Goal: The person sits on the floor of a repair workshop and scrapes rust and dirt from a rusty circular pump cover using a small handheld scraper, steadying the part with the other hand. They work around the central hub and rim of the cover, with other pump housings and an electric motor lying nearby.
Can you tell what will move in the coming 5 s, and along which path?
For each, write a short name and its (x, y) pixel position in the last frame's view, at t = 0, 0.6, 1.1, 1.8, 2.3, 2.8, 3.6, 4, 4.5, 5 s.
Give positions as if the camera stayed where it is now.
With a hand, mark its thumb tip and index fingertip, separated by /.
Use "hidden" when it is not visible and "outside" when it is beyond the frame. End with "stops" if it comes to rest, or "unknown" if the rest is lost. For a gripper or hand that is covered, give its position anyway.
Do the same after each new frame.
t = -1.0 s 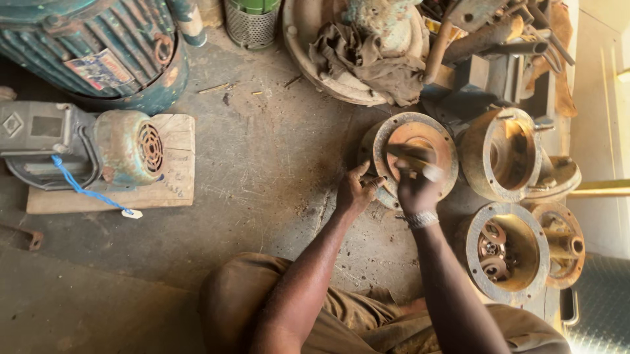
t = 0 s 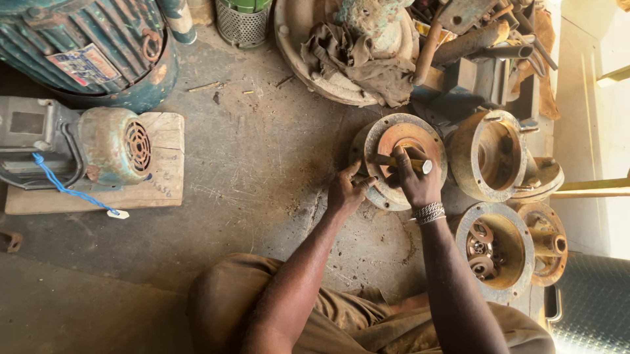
small metal chisel-like scraper: (402, 162) (394, 168) (402, 179) (409, 168) (405, 171) (399, 167) (402, 166) (409, 163) stops
left hand: (376, 175)/(358, 159) (374, 178)/(359, 165) (375, 177)/(357, 157) (375, 179)/(357, 150) (382, 190)/(357, 147) stops
right hand: (399, 152)/(395, 154) (394, 166)/(410, 151) (399, 167)/(404, 156) (406, 162)/(404, 164) (401, 164)/(407, 156) (393, 163)/(398, 161) (396, 159)/(405, 152) (410, 152)/(413, 156) (408, 157)/(411, 161) (409, 156)/(409, 161)

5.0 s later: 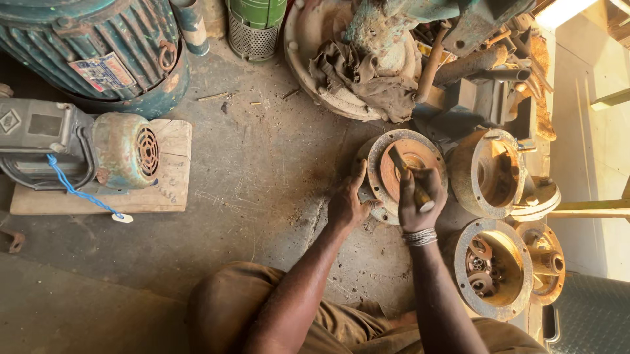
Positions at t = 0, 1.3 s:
right hand: (410, 171)/(410, 175) (402, 182)/(404, 184)

